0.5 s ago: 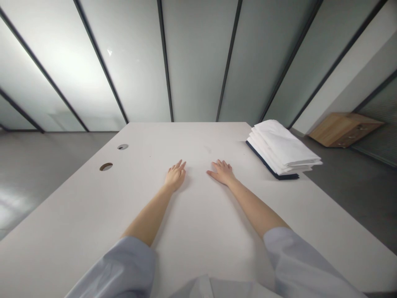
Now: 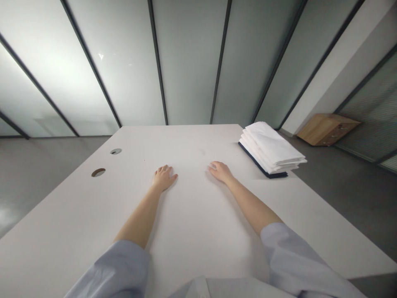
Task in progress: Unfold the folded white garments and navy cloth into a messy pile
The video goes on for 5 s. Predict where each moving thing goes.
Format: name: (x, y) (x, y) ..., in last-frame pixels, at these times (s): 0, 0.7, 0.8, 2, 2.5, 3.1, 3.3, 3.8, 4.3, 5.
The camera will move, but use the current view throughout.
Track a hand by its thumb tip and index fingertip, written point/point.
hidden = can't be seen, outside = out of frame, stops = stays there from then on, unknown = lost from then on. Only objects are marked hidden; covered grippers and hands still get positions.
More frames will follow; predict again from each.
white garment: (273, 143) (269, 143) (269, 143) (207, 160) (207, 161) (197, 161) (193, 161) (176, 160) (183, 171) (185, 172)
left hand: (176, 175)/(172, 169) (176, 175)/(173, 169) (176, 175)/(173, 169) (191, 184)/(192, 174) (193, 186)/(196, 176) (181, 173)/(183, 171) (180, 177)/(179, 168) (146, 166)/(138, 162) (181, 177)/(176, 168) (183, 178)/(177, 165)
right hand: (209, 168)/(208, 165) (288, 149)/(295, 153) (287, 148)/(291, 152) (198, 174)/(197, 168) (207, 167)/(207, 169) (231, 160)/(228, 163) (225, 162)/(221, 164) (202, 176)/(200, 174) (213, 168)/(216, 163) (212, 164)/(208, 159)

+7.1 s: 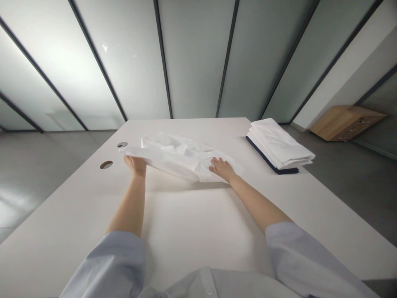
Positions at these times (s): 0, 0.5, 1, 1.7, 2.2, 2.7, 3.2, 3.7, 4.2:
white garment: (183, 159) (186, 158) (176, 165) (136, 140) (120, 164) (118, 167) (115, 170) (109, 164) (106, 168)
left hand: (135, 146)/(141, 150) (176, 178)/(169, 154) (180, 174)/(183, 159) (115, 146)/(112, 135) (104, 180)/(105, 170) unknown
right hand: (210, 168)/(209, 162) (208, 156)/(213, 152) (193, 171)/(188, 170) (227, 159)/(224, 161) (224, 161)/(222, 164) (224, 161)/(222, 165) (223, 162)/(221, 165) (223, 162)/(222, 166) (234, 155)/(230, 154)

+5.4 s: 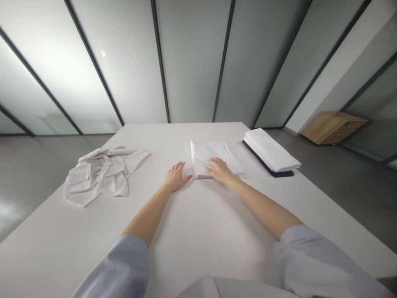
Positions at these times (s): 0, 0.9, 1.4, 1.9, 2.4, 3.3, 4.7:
white garment: (212, 159) (193, 158) (186, 166) (189, 167) (192, 171) (195, 169) (190, 174)
left hand: (190, 176)/(185, 163) (166, 158)/(173, 158) (165, 164)/(157, 160) (185, 173)/(175, 166) (184, 172)/(179, 154) (165, 164)/(169, 165) (177, 172)/(179, 171)
right hand: (205, 170)/(205, 163) (221, 163)/(218, 164) (209, 174)/(212, 181) (219, 167)/(220, 159) (213, 166)/(207, 163) (212, 168)/(212, 166) (226, 161)/(223, 163)

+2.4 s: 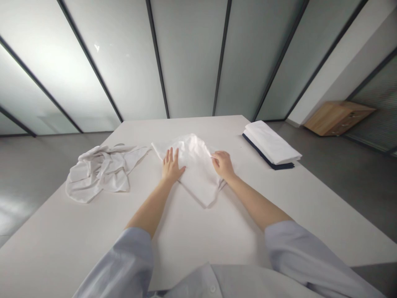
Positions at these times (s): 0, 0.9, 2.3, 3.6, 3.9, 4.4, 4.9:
white garment: (191, 166) (195, 163) (189, 169) (100, 169) stops
white garment: (272, 141) (272, 141) (272, 141) (272, 141) (266, 138) (252, 137) (201, 154)
left hand: (184, 167)/(178, 149) (164, 160)/(168, 160) (177, 167)/(178, 166) (179, 167)/(178, 161) (177, 168)/(178, 163) (178, 168)/(178, 162) (202, 178)/(202, 167)
right hand: (212, 159)/(207, 157) (211, 162)/(212, 160) (225, 155)/(222, 156) (228, 153)/(224, 154) (274, 145)/(279, 142) (240, 149)/(237, 145) (213, 153)/(211, 155)

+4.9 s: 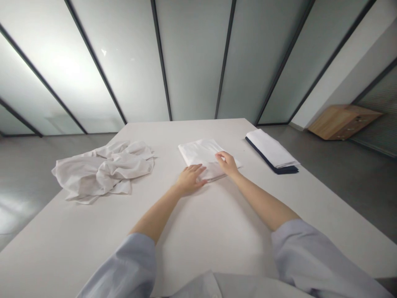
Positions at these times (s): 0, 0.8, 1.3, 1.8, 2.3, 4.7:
white garment: (205, 157) (198, 160) (191, 170) (196, 178) (195, 178) (206, 171)
left hand: (205, 181)/(205, 170) (189, 171)/(192, 165) unknown
right hand: (216, 157)/(214, 158) (226, 159)/(224, 162) (214, 170)/(211, 164) (214, 169)/(218, 166) (213, 170)/(216, 173) (230, 155)/(232, 155)

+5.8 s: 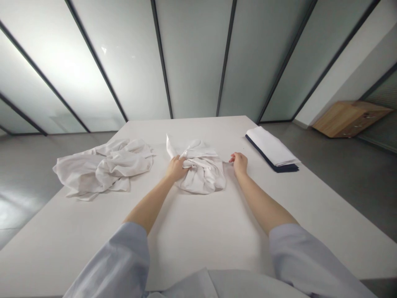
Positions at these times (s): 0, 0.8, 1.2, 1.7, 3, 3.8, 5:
white garment: (198, 168) (115, 160) stops
white garment: (272, 146) (272, 146) (272, 146) (272, 146) (191, 157) (197, 155) (186, 162)
left hand: (188, 166)/(186, 160) (126, 165)/(114, 155) (169, 156)/(166, 148) (187, 172)/(188, 167) (189, 173)/(187, 159) (188, 174)/(191, 168) (160, 157)/(161, 153)
right hand: (235, 153)/(232, 156) (231, 155)/(228, 158) (230, 155)/(228, 158) (239, 152)/(238, 152) (195, 170)/(193, 169) (211, 160)/(210, 160) (201, 168)/(200, 170)

